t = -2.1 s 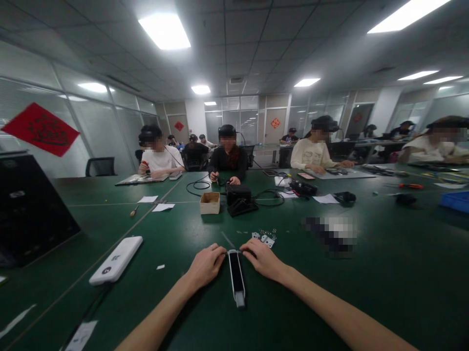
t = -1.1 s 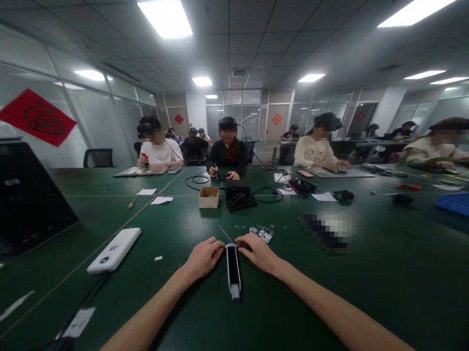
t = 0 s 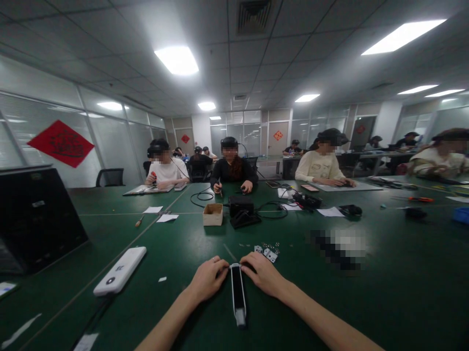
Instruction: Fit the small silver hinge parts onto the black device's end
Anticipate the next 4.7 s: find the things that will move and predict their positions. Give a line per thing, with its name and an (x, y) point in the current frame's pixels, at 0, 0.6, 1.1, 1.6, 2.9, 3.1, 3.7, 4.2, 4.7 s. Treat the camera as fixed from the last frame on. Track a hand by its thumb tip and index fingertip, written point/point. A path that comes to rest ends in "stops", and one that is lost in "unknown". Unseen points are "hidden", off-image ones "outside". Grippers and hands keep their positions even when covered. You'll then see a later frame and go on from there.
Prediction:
left hand: (227, 269)/(230, 271) (227, 268)/(230, 271) (229, 269)/(231, 270) (227, 270)/(231, 267) (226, 272)/(229, 266) (227, 269)/(228, 261) (236, 277)/(240, 279) (236, 282)/(240, 282) (225, 272)/(229, 267)
right hand: (243, 268)/(240, 266) (244, 268)/(241, 267) (243, 266)/(240, 264) (282, 245)/(279, 244) (282, 246)/(281, 246) (267, 248)/(263, 246) (244, 273)/(241, 278) (240, 275)/(242, 272) (247, 261)/(246, 263)

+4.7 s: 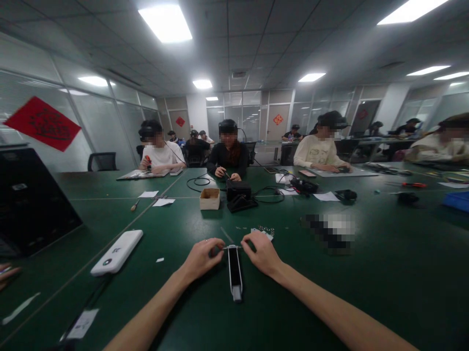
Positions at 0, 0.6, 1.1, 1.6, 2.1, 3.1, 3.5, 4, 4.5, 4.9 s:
right hand: (243, 242)/(242, 245) (245, 246)/(244, 250) (247, 241)/(245, 242) (274, 228)/(271, 228) (273, 228)/(272, 229) (274, 230)/(275, 231) (276, 229)/(276, 229) (275, 234)/(277, 236) (268, 228)/(264, 224) (244, 246)/(238, 246)

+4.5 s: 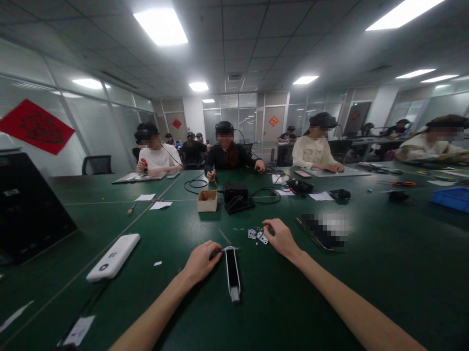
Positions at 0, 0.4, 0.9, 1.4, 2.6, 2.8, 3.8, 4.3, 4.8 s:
right hand: (265, 228)/(261, 225) (241, 247)/(236, 247) (239, 250)/(237, 249) (239, 253)/(236, 250) (271, 230)/(266, 231) (270, 231)/(268, 232) (256, 235)/(250, 232) (245, 250)/(238, 248) (244, 252)/(239, 250)

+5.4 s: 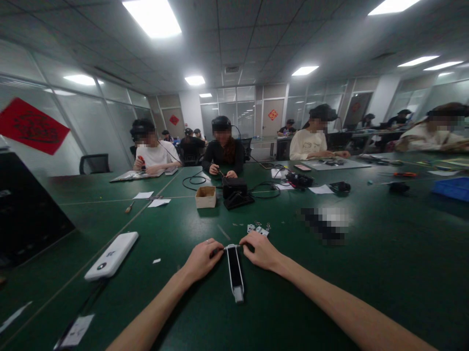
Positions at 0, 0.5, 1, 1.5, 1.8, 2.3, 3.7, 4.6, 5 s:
right hand: (245, 247)/(239, 247) (246, 246)/(239, 246) (244, 247)/(241, 247) (244, 245)/(240, 246) (244, 245)/(239, 247) (244, 243)/(239, 246) (242, 248)/(238, 247) (237, 249)/(236, 247) (266, 223)/(261, 220)

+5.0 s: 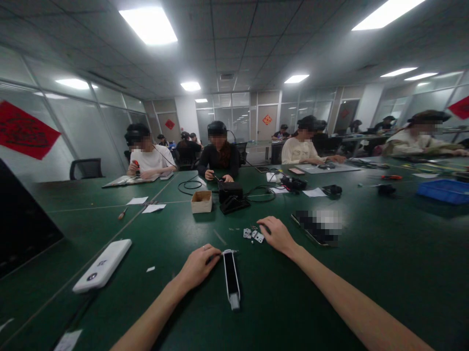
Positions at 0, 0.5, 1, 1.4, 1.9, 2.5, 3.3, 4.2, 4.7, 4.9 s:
left hand: (219, 257)/(223, 256) (218, 257)/(223, 256) (218, 257)/(223, 257) (218, 258)/(222, 258) (218, 257)/(221, 254) (226, 258)/(226, 255) (211, 250)/(212, 252) (215, 258)/(216, 259) stops
right hand: (262, 227)/(257, 225) (266, 230)/(265, 231) (267, 230)/(268, 232) (267, 233)/(269, 237) (249, 236)/(246, 234) (230, 256)/(226, 256) (238, 249)/(232, 242) (241, 252)/(235, 252) stops

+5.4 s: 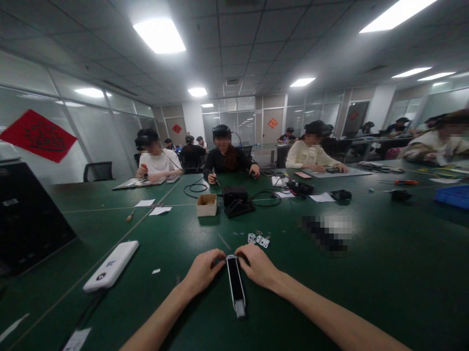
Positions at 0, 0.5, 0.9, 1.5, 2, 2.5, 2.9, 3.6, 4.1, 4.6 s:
right hand: (241, 259)/(234, 258) (268, 231)/(262, 227) (268, 231)/(262, 233) (269, 227)/(266, 229) (244, 254)/(241, 255) (245, 257)/(241, 257) (244, 259)/(242, 259) (245, 259)/(242, 258) (242, 259)/(240, 257) (240, 261)/(238, 256)

